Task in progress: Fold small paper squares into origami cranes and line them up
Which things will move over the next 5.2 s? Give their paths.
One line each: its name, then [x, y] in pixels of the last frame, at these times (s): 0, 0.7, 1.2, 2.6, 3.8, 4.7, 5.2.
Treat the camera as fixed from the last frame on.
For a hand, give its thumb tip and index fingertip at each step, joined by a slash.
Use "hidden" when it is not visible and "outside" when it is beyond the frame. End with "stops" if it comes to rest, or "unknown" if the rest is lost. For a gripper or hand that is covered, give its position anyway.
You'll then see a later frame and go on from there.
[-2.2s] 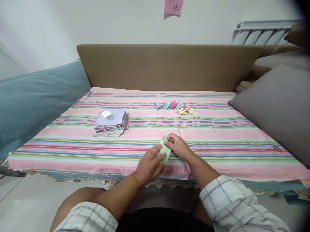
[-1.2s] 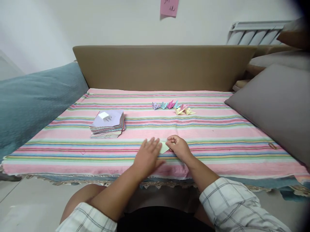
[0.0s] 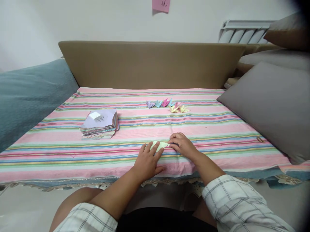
light green origami paper: [159, 146] [159, 144] [160, 145] [161, 145] [154, 145] stops
left hand: [164, 169]/[164, 149] [164, 169]/[165, 150] [164, 169]/[165, 150] [171, 170]/[169, 146] [158, 172]/[159, 150] [148, 161]/[144, 151] [155, 166]/[156, 155]
right hand: [170, 145]/[167, 144] [169, 145]/[167, 145] [168, 144]/[168, 144] [168, 141]/[168, 141] [154, 164]/[154, 143] [156, 157]/[153, 145] [157, 150]/[153, 144]

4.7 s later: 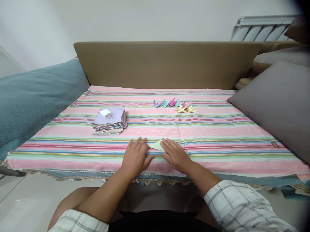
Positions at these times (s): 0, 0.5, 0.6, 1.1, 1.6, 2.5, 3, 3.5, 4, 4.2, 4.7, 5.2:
light green origami paper: [159, 146] [160, 145] [160, 145] [160, 145] [160, 146] [161, 145] [165, 145] [165, 146] [167, 144] stops
left hand: [155, 158]/[151, 148] [161, 164]/[163, 153] [162, 164]/[163, 153] [162, 163]/[165, 152] [161, 164]/[162, 152] [160, 149]/[156, 151] [162, 150]/[164, 149] [160, 150]/[162, 149] [161, 150]/[166, 144] [160, 149]/[167, 144] [161, 150]/[170, 146] [165, 150]/[172, 145]
right hand: [163, 155]/[160, 143] [164, 148]/[159, 142] [164, 148]/[159, 142] [166, 148]/[159, 142] [165, 149]/[159, 142] [169, 148]/[162, 143] [169, 147]/[161, 139] [169, 147]/[165, 142] [174, 147]/[172, 139] [176, 145]/[173, 141] [176, 143]/[173, 142] [176, 143]/[174, 144]

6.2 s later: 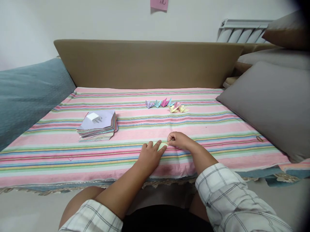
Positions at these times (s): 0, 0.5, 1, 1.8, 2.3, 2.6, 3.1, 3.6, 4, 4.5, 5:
light green origami paper: [161, 146] [162, 145] [163, 145] [159, 147] [159, 146] [159, 146] [156, 147] [155, 147] [154, 148] [159, 149] [159, 145]
right hand: [169, 144]/[169, 143] [168, 144]/[169, 143] [171, 143]/[167, 143] [166, 147]/[161, 140] [163, 149]/[162, 139] [167, 146]/[162, 138] [159, 159]/[156, 145] [157, 165]/[156, 146] [157, 165]/[156, 146] [159, 162]/[157, 142] [163, 157]/[159, 142]

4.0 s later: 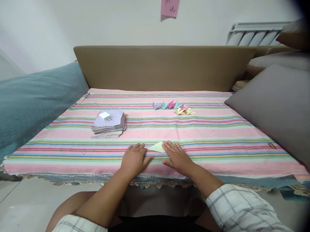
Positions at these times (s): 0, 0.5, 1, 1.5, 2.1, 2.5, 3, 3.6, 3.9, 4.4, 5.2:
left hand: [153, 158]/[149, 148] [172, 168]/[165, 145] [171, 168]/[166, 147] [165, 166]/[160, 145] [167, 169]/[162, 148] [167, 170]/[165, 149] unknown
right hand: [162, 163]/[161, 145] [164, 161]/[163, 141] [168, 156]/[165, 142] [163, 160]/[163, 143] [163, 161]/[164, 141] [162, 161]/[163, 141] [179, 145]/[176, 139] [164, 165]/[162, 146] [163, 164]/[161, 146] [162, 148]/[159, 142] [177, 147]/[172, 147]

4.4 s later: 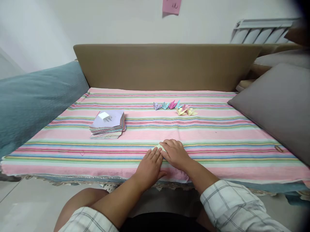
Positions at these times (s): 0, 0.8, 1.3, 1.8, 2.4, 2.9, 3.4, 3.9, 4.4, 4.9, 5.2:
left hand: [167, 174]/[164, 154] [167, 173]/[165, 153] [163, 172]/[162, 154] [160, 156]/[161, 154] [161, 158]/[160, 159] [162, 159]/[160, 158] [161, 156]/[159, 157] [161, 155]/[157, 158] [160, 155]/[157, 158] [160, 155]/[158, 154] [156, 154]/[158, 155]
right hand: [162, 150]/[160, 143] [178, 150]/[173, 149] [164, 170]/[160, 150] [168, 154]/[162, 149] [169, 159]/[167, 156] [167, 157]/[168, 159] [168, 154]/[168, 158] [167, 154]/[168, 157] [166, 155]/[168, 156] [167, 155]/[168, 155] [170, 155]/[169, 154]

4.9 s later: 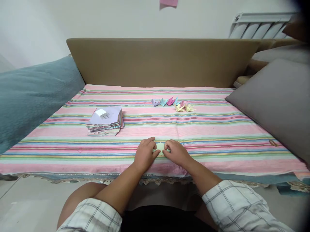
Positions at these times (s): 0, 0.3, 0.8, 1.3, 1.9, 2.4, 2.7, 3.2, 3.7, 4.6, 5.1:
left hand: [158, 151]/[156, 150] [154, 150]/[156, 151] [153, 153]/[162, 152] [153, 153]/[162, 152] [162, 166]/[166, 159] [165, 167]/[163, 151] [164, 162]/[161, 151] [156, 153]/[158, 153] [158, 156]/[159, 151] [156, 150]/[156, 154] [157, 150]/[154, 153]
right hand: [165, 151]/[166, 150] [167, 151]/[167, 150] [170, 146]/[168, 146] [172, 150]/[166, 148] [169, 150]/[164, 150] [169, 149]/[164, 150] [169, 150]/[164, 151] [165, 153]/[162, 151] [162, 154]/[162, 153] [162, 150]/[161, 150] [161, 149]/[162, 152]

